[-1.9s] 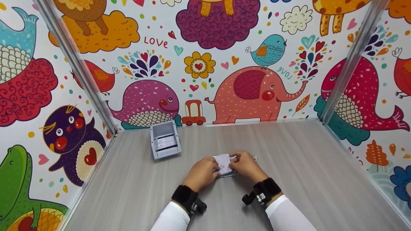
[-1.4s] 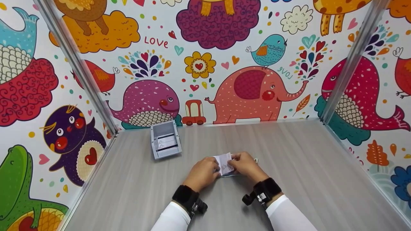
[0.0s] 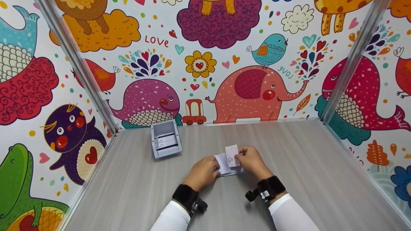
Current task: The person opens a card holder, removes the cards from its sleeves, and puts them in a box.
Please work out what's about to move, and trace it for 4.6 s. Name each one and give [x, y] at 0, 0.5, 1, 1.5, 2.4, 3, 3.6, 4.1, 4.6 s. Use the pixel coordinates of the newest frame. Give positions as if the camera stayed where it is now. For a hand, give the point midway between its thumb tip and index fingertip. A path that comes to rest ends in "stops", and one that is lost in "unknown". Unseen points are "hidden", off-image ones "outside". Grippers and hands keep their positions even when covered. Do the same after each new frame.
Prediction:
pale printed card: [232, 156] [230, 148] [226, 149] [225, 151] [208, 143] [170, 136] [168, 141] stops
left hand: [218, 176] [219, 169] [216, 155] [220, 154] [205, 147] [171, 140] [168, 148] [171, 154] [186, 146]
right hand: [237, 160] [233, 154] [230, 154] [228, 156] [228, 159] [231, 166] stops

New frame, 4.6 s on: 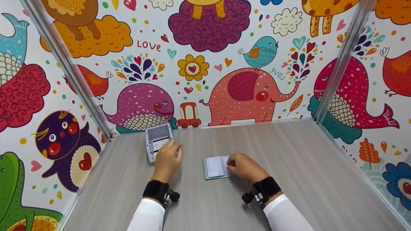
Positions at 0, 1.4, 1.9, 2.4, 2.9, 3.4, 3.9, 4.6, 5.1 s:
left hand: [180, 150] [210, 176] [209, 176] [210, 175] [210, 176] [212, 175] stops
right hand: [227, 170] [227, 170] [227, 170] [227, 170] [227, 170] [227, 169] [223, 171] [225, 169] [233, 161]

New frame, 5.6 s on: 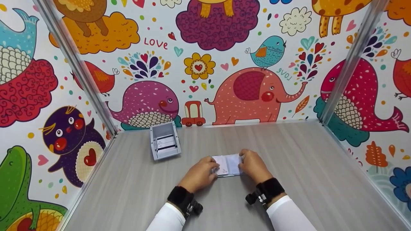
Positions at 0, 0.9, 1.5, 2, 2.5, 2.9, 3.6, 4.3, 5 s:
green card holder with clear sleeves: [228, 166] [226, 171] [226, 173] [226, 174] [226, 174] [226, 174] [228, 168] stops
pale printed card: [220, 165] [220, 165] [221, 164] [222, 164] [223, 164] [223, 163] [232, 153] [225, 152] [222, 155]
left hand: [218, 174] [216, 175] [217, 175] [218, 176] [217, 177] [217, 177] [217, 177] [215, 155] [218, 157]
right hand: [241, 164] [227, 167] [227, 164] [227, 167] [228, 167] [227, 166] [237, 158] [229, 157] [224, 159]

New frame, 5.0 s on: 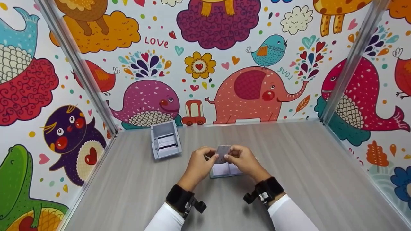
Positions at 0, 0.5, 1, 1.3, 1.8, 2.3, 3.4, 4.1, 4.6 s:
pale printed card: [223, 154] [209, 145] [170, 139] [167, 141] [167, 142] [167, 143] stops
left hand: [218, 156] [205, 150] [168, 144] [164, 148] [168, 152] [169, 153] [215, 164] [218, 171] [217, 172]
right hand: [225, 158] [227, 158] [231, 163] [232, 166] stops

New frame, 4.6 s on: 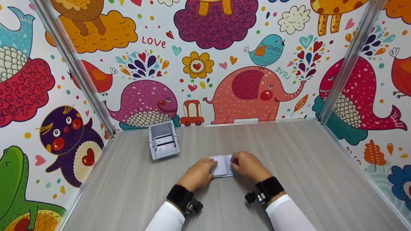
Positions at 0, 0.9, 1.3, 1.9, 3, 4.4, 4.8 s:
right hand: [231, 167] [231, 167] [230, 165] [226, 173] [239, 163] [226, 164] [228, 164]

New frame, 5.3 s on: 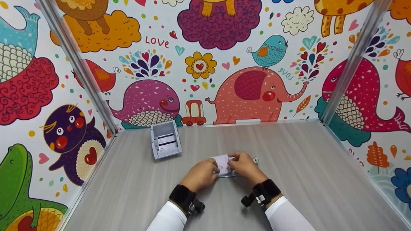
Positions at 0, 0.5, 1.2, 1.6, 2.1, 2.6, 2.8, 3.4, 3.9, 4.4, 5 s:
pale printed card: [222, 164] [223, 164] [225, 163] [232, 156] [226, 152] [224, 154] [223, 154] [204, 142] [178, 138] [167, 143] [167, 144]
left hand: [219, 178] [219, 178] [218, 179] [218, 179] [215, 163] [218, 157] [219, 158] [199, 146] [175, 143] [167, 148] [166, 151]

